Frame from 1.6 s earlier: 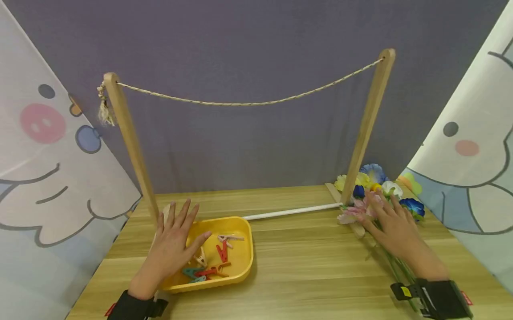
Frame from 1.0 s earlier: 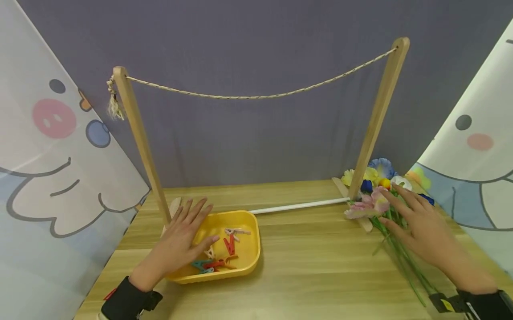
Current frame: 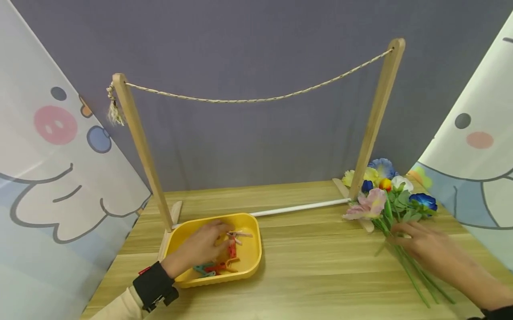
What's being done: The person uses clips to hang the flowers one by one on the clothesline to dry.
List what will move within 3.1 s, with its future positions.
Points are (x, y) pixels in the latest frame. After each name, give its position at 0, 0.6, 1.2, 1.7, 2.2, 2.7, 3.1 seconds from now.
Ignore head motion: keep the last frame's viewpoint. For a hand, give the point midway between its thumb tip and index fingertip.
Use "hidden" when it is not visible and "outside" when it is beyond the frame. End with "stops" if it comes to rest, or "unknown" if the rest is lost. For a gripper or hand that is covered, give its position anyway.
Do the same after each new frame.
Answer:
red clothespin: (232, 251) (232, 251) (233, 251) (223, 233) (211, 197) (191, 158) (176, 126)
pink artificial flower: (368, 205) (369, 206) (351, 208) (314, 202) (278, 204) (250, 205) (225, 200)
left hand: (232, 242) (233, 251) (229, 258) (222, 234) (206, 198) (184, 152) (170, 119)
right hand: (399, 249) (395, 244) (367, 219) (328, 201) (285, 184) (245, 173) (219, 163)

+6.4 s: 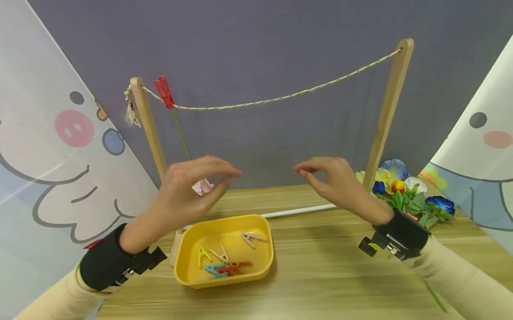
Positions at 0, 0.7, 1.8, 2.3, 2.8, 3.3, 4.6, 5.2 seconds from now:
pale pink hooked clothespin: (252, 239) (252, 239) hidden (259, 238) (260, 238) hidden (251, 194) (230, 160)
blue rose with leaves: (439, 206) (439, 206) (439, 206) (439, 206) (441, 204) (443, 205) hidden (340, 213)
left hand: (233, 180) (256, 238) (262, 242) (258, 250) (261, 252) (257, 249) (250, 202) (227, 160)
right hand: (299, 173) (340, 198) (410, 231) (410, 240) (413, 245) (413, 242) (367, 198) (309, 179)

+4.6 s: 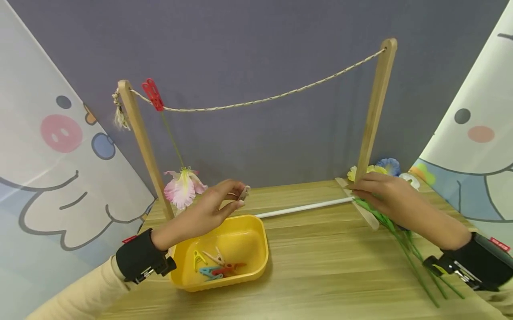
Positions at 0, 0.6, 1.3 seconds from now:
pale pink hooked clothespin: (243, 194) (221, 160) (185, 111)
blue rose with leaves: hidden (331, 211) (264, 201)
left hand: (243, 203) (217, 161) (180, 107)
right hand: (357, 195) (300, 178) (242, 161)

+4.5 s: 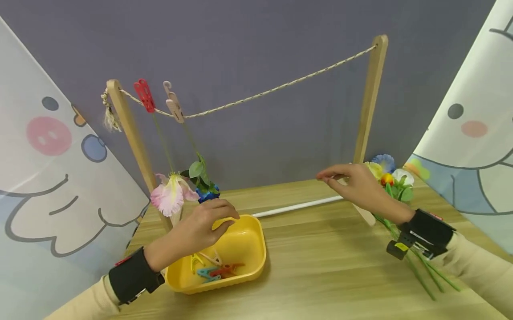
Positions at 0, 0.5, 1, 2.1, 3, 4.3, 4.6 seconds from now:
orange clothespin: (234, 268) (234, 268) (234, 268) (235, 266) (239, 261) (234, 194) (224, 171)
small blue tulip: (369, 183) (369, 183) (369, 183) (371, 182) (382, 192) (312, 219) (291, 217)
left hand: (233, 227) (239, 252) (242, 267) (241, 274) (241, 273) (238, 203) (224, 172)
right hand: (325, 179) (371, 195) (394, 230) (391, 238) (373, 222) (297, 196) (278, 183)

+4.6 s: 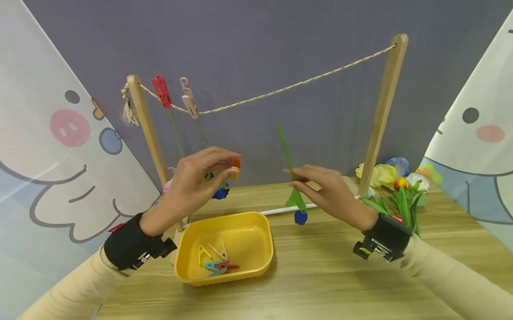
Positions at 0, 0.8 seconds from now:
orange clothespin: (236, 167) (219, 107)
small blue tulip: (301, 216) (263, 199)
left hand: (236, 169) (212, 95)
right hand: (289, 182) (246, 163)

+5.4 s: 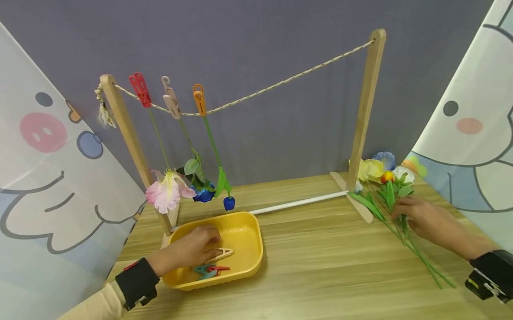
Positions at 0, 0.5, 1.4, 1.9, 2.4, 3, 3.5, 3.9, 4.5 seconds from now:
cream clothespin: (223, 254) (224, 258) (233, 255) (233, 257) (230, 248) (226, 237) (228, 208) (234, 171) (237, 108)
white artificial flower: (403, 175) (406, 175) (429, 199) (443, 217) (428, 212) (413, 215) (360, 234) (330, 230) (289, 204)
left hand: (217, 255) (217, 265) (227, 262) (228, 265) (226, 258) (225, 244) (230, 212) (235, 173) (241, 109)
right hand: (409, 224) (397, 224) (387, 206) (373, 205) (365, 204) (347, 202) (321, 190) (290, 180) (252, 150)

